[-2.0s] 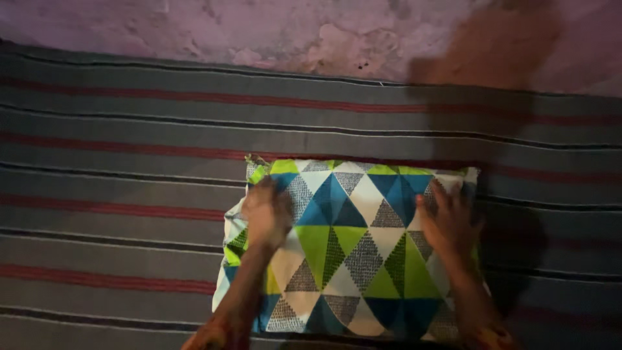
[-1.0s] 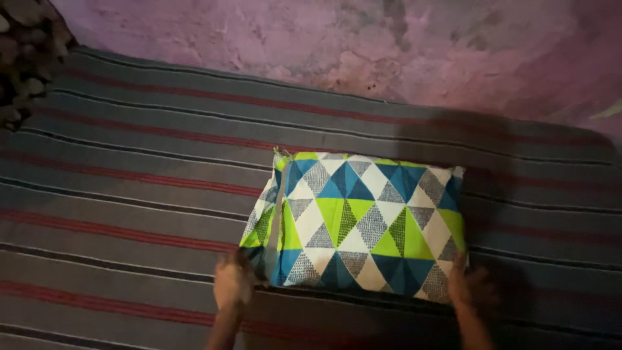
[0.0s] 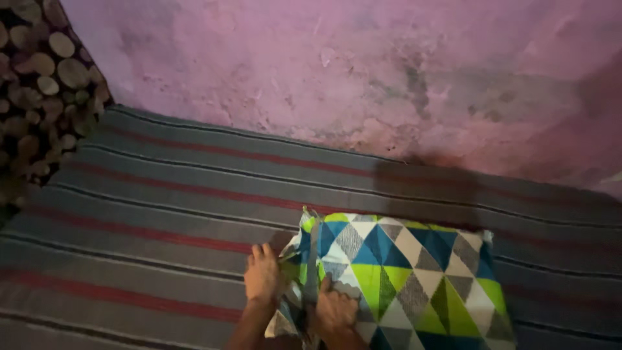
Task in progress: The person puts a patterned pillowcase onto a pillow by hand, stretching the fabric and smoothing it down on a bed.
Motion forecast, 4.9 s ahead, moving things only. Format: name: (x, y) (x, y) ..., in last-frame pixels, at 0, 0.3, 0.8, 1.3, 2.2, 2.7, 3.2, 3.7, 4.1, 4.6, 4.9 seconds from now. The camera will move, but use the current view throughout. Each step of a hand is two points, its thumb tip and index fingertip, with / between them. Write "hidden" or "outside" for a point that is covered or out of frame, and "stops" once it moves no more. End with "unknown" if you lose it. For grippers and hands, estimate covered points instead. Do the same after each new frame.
pillow in triangle-patterned pillowcase: (394, 290) (392, 287) (390, 282) (388, 289) (378, 280) (417, 294) (388, 321) (381, 312) (374, 308) (371, 324) (376, 315)
left hand: (283, 269)/(268, 251) (286, 239)/(270, 232) (286, 220)/(280, 228) (270, 336)/(259, 320) (296, 334)/(301, 335) (328, 266)/(329, 273) (331, 234)/(329, 234) (365, 284)/(344, 260) (300, 247)/(281, 223) (311, 245)/(309, 242) (312, 214)/(312, 216)
right hand: (310, 308)/(332, 279) (320, 292)/(326, 282) (332, 294)/(330, 295) (312, 312)/(330, 309) (454, 333)/outside (556, 322)/(562, 322) (493, 259)/(503, 254) (425, 281)/(435, 265) (470, 285)/(481, 300) (466, 264)/(465, 279) (489, 260)/(492, 263)

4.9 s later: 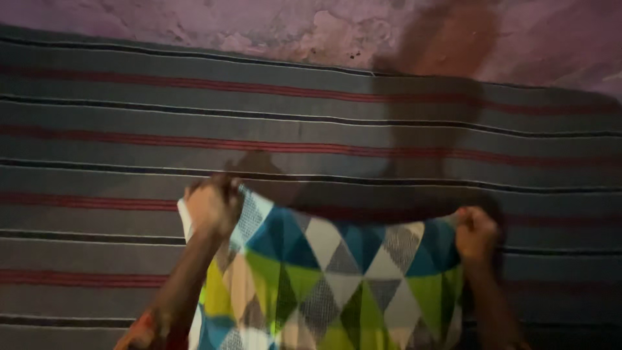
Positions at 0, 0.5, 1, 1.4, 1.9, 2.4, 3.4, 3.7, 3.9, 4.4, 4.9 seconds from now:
pillow in triangle-patterned pillowcase: (326, 292) (329, 307) (329, 307) (337, 286) (336, 297) (330, 290) (324, 301) (324, 301) (324, 301) (325, 282) (328, 293)
left hand: (235, 193)/(237, 193) (337, 313)/(331, 271) (225, 274)/(211, 260) outside (201, 343)/(186, 323) (200, 219)/(207, 210) (285, 326)/(275, 293) (321, 339)/(310, 295) (313, 332)/(298, 291) outside outside/(244, 347)
right hand: (459, 212)/(462, 213) (363, 306)/(372, 266) (333, 299)/(345, 261) (313, 280)/(324, 247) (276, 317)/(281, 290) (275, 264)/(281, 240) (359, 278)/(379, 247) (389, 302)/(404, 275) (409, 312)/(422, 285) outside outside/(440, 335)

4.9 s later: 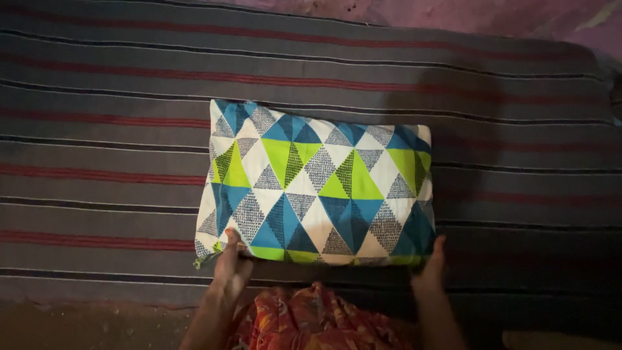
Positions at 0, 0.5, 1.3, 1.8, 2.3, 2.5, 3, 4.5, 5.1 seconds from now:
pillow in triangle-patterned pillowcase: (319, 187) (328, 178) (351, 144) (308, 172) (309, 177) (309, 177) (309, 177) (318, 170) (313, 167)
left hand: (229, 231)/(245, 226) (229, 176)/(242, 178) (189, 109)/(200, 111) (245, 219)/(227, 209) (319, 208)/(310, 173) (319, 192)/(308, 155) (314, 152)/(305, 122) (218, 88)/(223, 88) (183, 129)/(188, 135)
right hand: (442, 236)/(419, 230) (470, 192)/(476, 203) (566, 145)/(581, 153) (418, 235)/(437, 231) (334, 207)/(349, 179) (349, 180)/(370, 150) (376, 145)/(394, 126) (226, 101)/(239, 74) (228, 146)/(239, 115)

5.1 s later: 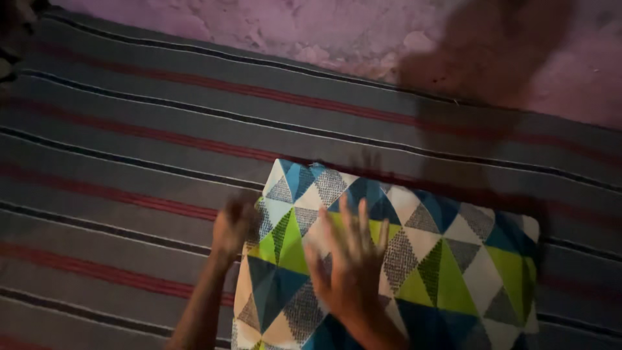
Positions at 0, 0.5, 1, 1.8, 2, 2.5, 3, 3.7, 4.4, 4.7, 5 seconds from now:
left hand: (250, 207)/(252, 211) (240, 311)/(230, 305) (237, 310)/(242, 306) (214, 322)/(229, 321) (248, 322)/(234, 321) (222, 327)/(228, 323) (214, 326)/(217, 325) (275, 302)/(248, 283) (401, 325)/(381, 267) (395, 321)/(376, 263) (397, 321)/(377, 262)
right hand: (307, 252)/(321, 217) (310, 264)/(318, 237) (375, 316)/(384, 280) (376, 318)/(387, 281) (376, 318)/(386, 281) (377, 319)/(386, 281) (375, 318)/(387, 281) (469, 295)/(488, 270) (472, 310)/(518, 292) (512, 304)/(556, 284) (485, 310)/(516, 294)

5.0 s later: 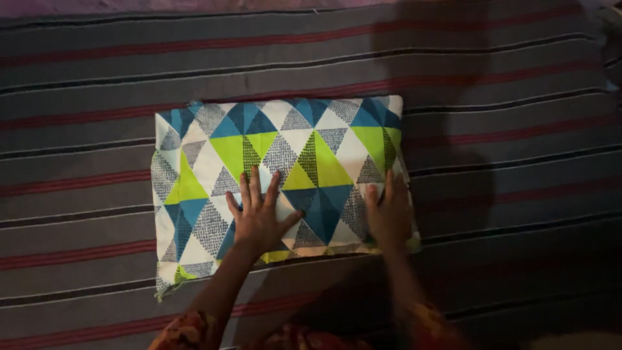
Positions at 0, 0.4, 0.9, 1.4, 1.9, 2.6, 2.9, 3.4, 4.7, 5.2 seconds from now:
left hand: (302, 214)/(276, 172) (291, 202)/(274, 171) (277, 166)/(262, 140) (273, 162)/(259, 138) (263, 159)/(256, 136) (240, 146)/(228, 125) (230, 142)/(214, 126) (192, 178)/(168, 167) (227, 204)/(211, 181) (282, 186)/(266, 163)
right hand: (369, 183)/(393, 165) (351, 167)/(378, 140) (345, 140)/(369, 117) (338, 120)/(354, 106) (288, 134)/(299, 115) (263, 117)/(277, 98) (250, 137)/(257, 121) (214, 133)/(220, 119) (271, 198)/(278, 166) (335, 181)/(356, 152)

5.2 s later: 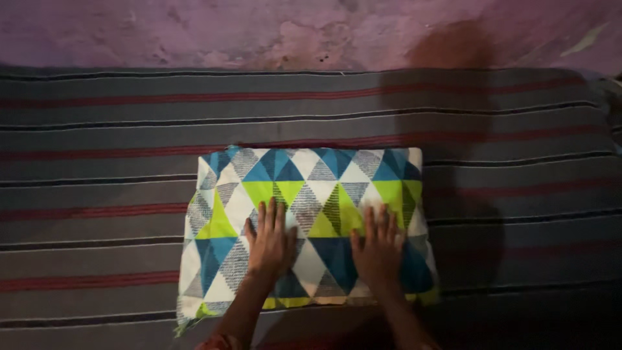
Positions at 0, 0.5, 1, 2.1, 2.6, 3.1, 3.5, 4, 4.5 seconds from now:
left hand: (295, 227)/(281, 203) (293, 227)/(279, 202) (294, 224)/(279, 199) (269, 238)/(248, 204) (266, 232)/(244, 200) (244, 221)/(235, 197) (246, 224)/(235, 200) (299, 233)/(284, 207) (291, 234)/(276, 208)
right hand: (348, 226)/(370, 198) (371, 216)/(395, 194) (364, 171)/(383, 150) (276, 175)/(285, 156) (237, 174)/(237, 162) (266, 176)/(273, 162) (269, 217)/(278, 191) (337, 220)/(361, 196) (371, 222)/(394, 198)

